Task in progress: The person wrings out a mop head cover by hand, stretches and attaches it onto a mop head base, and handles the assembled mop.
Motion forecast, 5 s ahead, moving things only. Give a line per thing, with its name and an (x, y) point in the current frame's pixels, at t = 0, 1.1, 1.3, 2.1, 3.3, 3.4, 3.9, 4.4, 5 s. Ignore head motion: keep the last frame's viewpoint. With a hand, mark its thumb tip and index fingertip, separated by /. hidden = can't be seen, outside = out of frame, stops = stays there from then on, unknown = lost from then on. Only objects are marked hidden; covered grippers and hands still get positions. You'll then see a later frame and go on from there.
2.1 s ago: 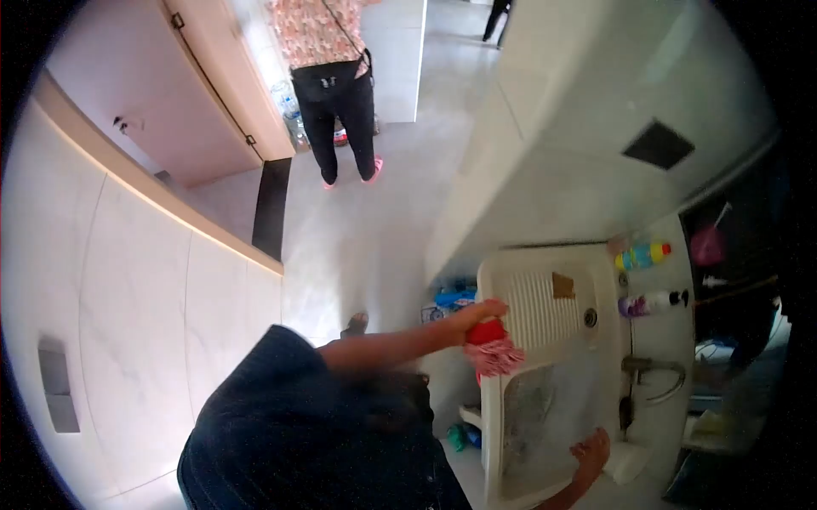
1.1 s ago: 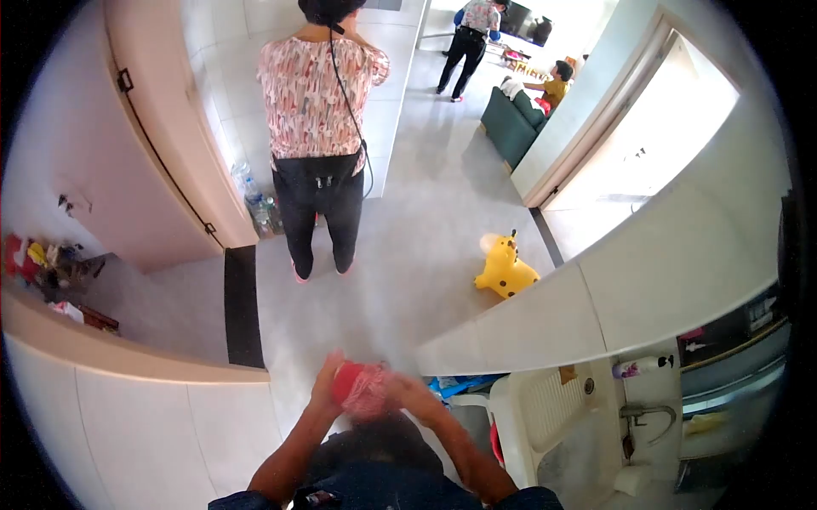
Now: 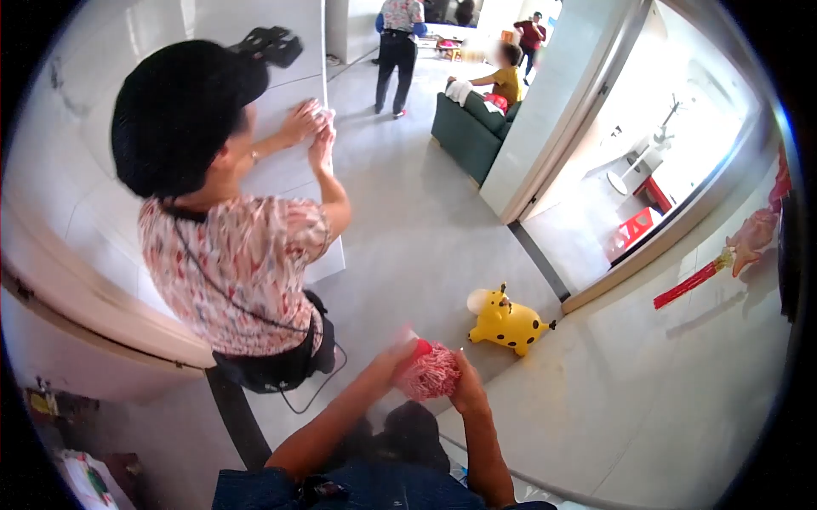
pink fringed mop head cover: (429, 370) (476, 209) (487, 181) (442, 112) (392, 95) (389, 95) stops
left hand: (409, 341)/(424, 347) (465, 189)/(475, 202) (483, 158)/(489, 170) (437, 104)/(437, 106) (376, 87)/(380, 89) (368, 87)/(375, 90) (360, 81)/(374, 81) (405, 82)/(396, 81) (388, 93)/(385, 95)
right hand: (458, 352)/(437, 353) (487, 204)/(483, 201) (495, 179)/(491, 180) (451, 105)/(443, 109) (410, 94)/(400, 99) (404, 93)/(396, 98) (391, 99)/(385, 105) (386, 101)/(380, 104) (385, 94)/(379, 95)

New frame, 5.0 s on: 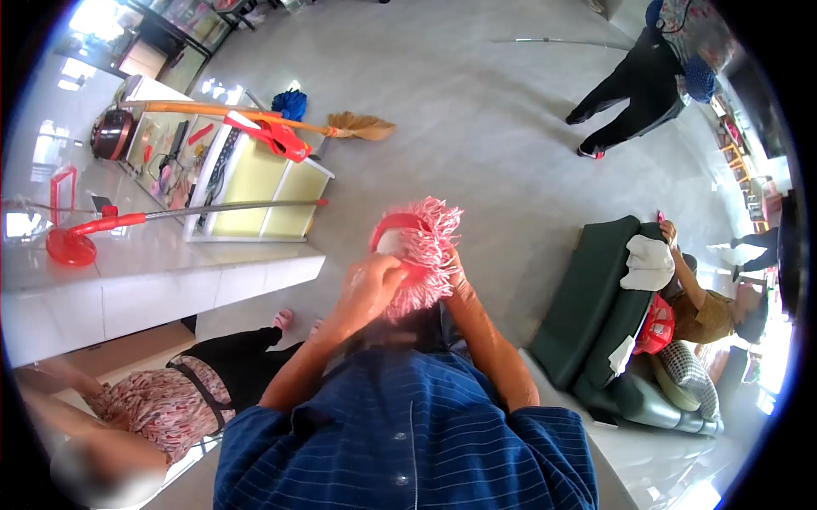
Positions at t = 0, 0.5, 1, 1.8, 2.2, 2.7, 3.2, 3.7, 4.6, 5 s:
pink fringed mop head cover: (416, 252) (382, 261) (364, 254) (380, 253) (373, 240) (377, 242) (315, 247) (225, 267) (282, 355) (440, 308)
mop handle with round red base: (129, 219) (129, 219) (129, 219) (129, 219) (129, 219) (129, 219) (129, 219) (129, 219) (144, 236) (188, 345)
left hand: (403, 270)/(396, 263) (383, 266)/(386, 256) (363, 275)/(371, 266) (376, 289)/(374, 286) (375, 262)/(372, 255) (372, 266)/(359, 260) (315, 256)/(304, 247) (235, 274)/(229, 270) (283, 338)/(273, 346) (414, 288)/(421, 294)
right hand: (437, 235)/(411, 231) (398, 262)/(401, 239) (425, 261)/(427, 256) (409, 249)/(407, 228) (393, 253)/(390, 241) (383, 264)/(379, 254) (324, 261)/(320, 253) (248, 276)/(247, 265) (127, 265)/(137, 263) (192, 371)/(215, 379)

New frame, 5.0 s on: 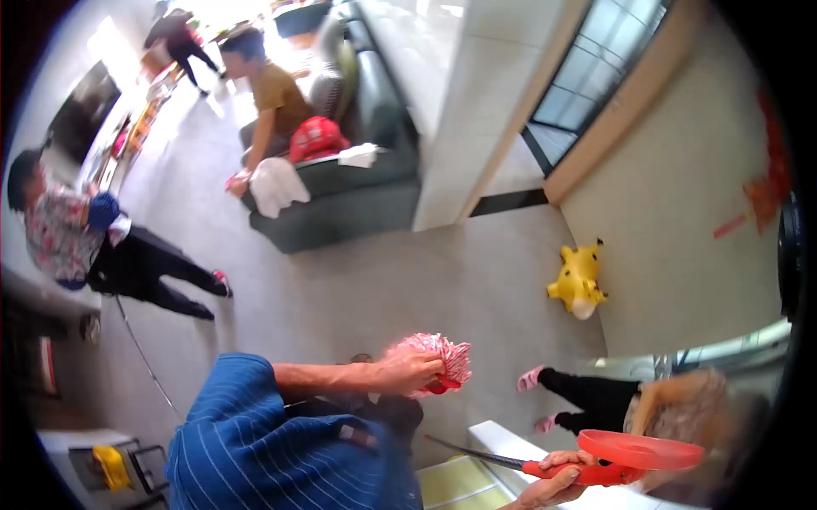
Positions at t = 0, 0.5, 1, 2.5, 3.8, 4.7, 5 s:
pink fringed mop head cover: (433, 361) (258, 310) (187, 349) (139, 244) (126, 157) (128, 126) (126, 126)
mop handle with round red base: (581, 473) (430, 321) (323, 297) (197, 125) (172, 102) stops
left hand: (435, 386)/(434, 379) (261, 323)/(256, 316) (166, 339)/(166, 339) (123, 251)/(123, 251) (118, 162)/(116, 163) (115, 126)/(115, 128) (113, 126)/(114, 128)
right hand: (579, 467)/(581, 447) (362, 331)/(380, 312) (258, 311)/(262, 293) (157, 135)/(167, 133) (163, 82)/(160, 102) (158, 87)/(156, 99) (156, 90)/(154, 101)

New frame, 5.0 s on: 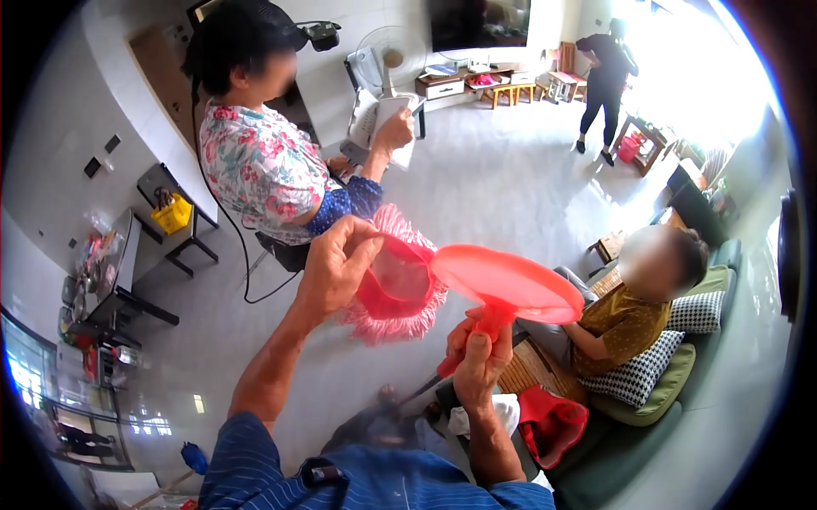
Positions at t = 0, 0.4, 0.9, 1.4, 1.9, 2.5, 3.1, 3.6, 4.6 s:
pink fringed mop head cover: (393, 275) (373, 265) (345, 236) (334, 229) (365, 218) (360, 166) (364, 185) (332, 206) (266, 263)
mop handle with round red base: (488, 328) (472, 313) (432, 287) (393, 271) (383, 268) (359, 243) (348, 256) (300, 276) (271, 359)
left hand: (378, 237)/(376, 240) (357, 226)/(354, 230) (338, 187)/(338, 193) (339, 172)/(339, 171) (380, 170)/(381, 165) (362, 204)/(376, 181) (341, 210)/(347, 194) (260, 223)/(254, 205) (208, 310)/(197, 281)
right hand: (484, 328)/(472, 310) (477, 318)/(459, 298) (428, 293)/(418, 280) (377, 281)/(382, 266) (367, 283)/(366, 267) (334, 253)/(345, 235) (320, 260)/(340, 242) (277, 294)/(301, 252) (261, 349)/(255, 318)

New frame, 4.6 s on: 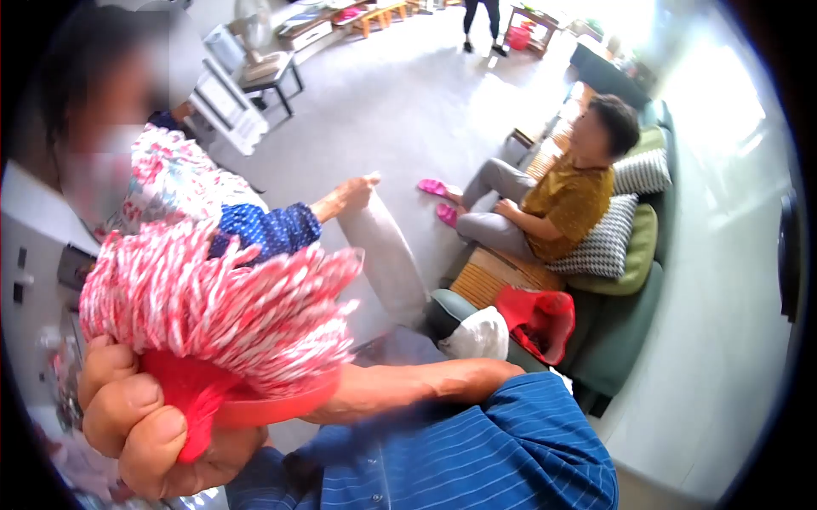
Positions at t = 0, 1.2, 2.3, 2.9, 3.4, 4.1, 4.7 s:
pink fringed mop head cover: (220, 312) (202, 227) (185, 244) (181, 240) (173, 247) (209, 222) (213, 217)
mop handle with round red base: (281, 405) (254, 325) (259, 338) (242, 327) (217, 320) (242, 309) (249, 298)
left hand: (191, 436)/(149, 401) (231, 288)/(209, 284) (230, 269)/(210, 267) (219, 260)/(191, 247) (202, 256)/(161, 235) (218, 250)/(193, 228) (264, 254)/(195, 206)
right hand: (262, 400)/(235, 370) (273, 286)/(239, 246) (234, 263)/(222, 236) (252, 222)/(222, 219) (245, 232)/(215, 222) (285, 229)/(259, 212) (284, 212)/(256, 209)

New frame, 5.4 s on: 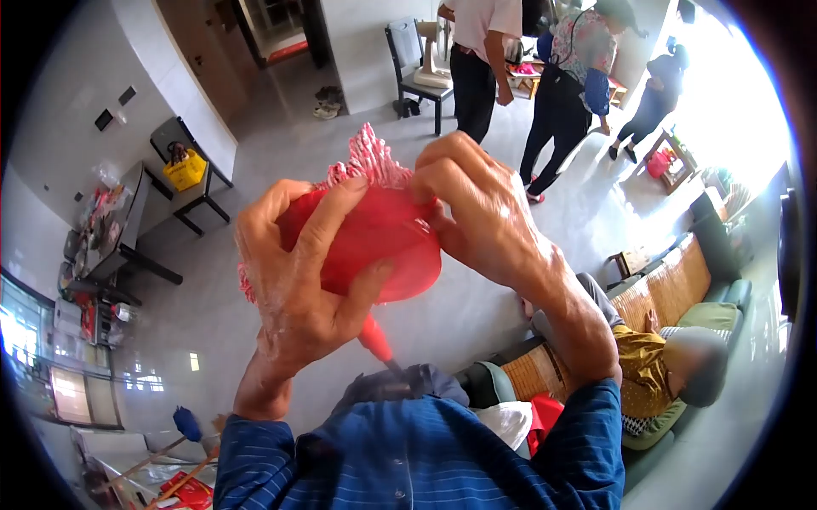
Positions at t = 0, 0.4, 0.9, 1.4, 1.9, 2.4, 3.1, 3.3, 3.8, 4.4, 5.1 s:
pink fringed mop head cover: (364, 198) (348, 191) (318, 194) (316, 195) (309, 193) (316, 185) (322, 181) (312, 180) (289, 183) (267, 177) (255, 177)
mop handle with round red base: (363, 306) (353, 290) (325, 286) (324, 291) (324, 295) (333, 291) (338, 283) (330, 278) (309, 273) (289, 258) (282, 259)
left hand: (375, 259)/(355, 186) (360, 246)/(334, 179) (332, 226)/(304, 168) (322, 225)/(283, 164) (308, 208)/(284, 168) (312, 202)/(286, 165) (313, 199)/(285, 162) (304, 196)/(278, 164) (278, 195)/(255, 167) (259, 186)/(237, 162) (244, 196)/(223, 166)
right hand: (427, 200)/(425, 188) (404, 186)/(411, 171) (401, 224)/(398, 211) (392, 245)/(388, 232) (393, 218)/(394, 206) (399, 212)/(399, 195) (389, 205)/(387, 196) (378, 209)/(380, 197) (358, 225)/(360, 210) (331, 230)/(336, 211) (319, 227)/(322, 215)

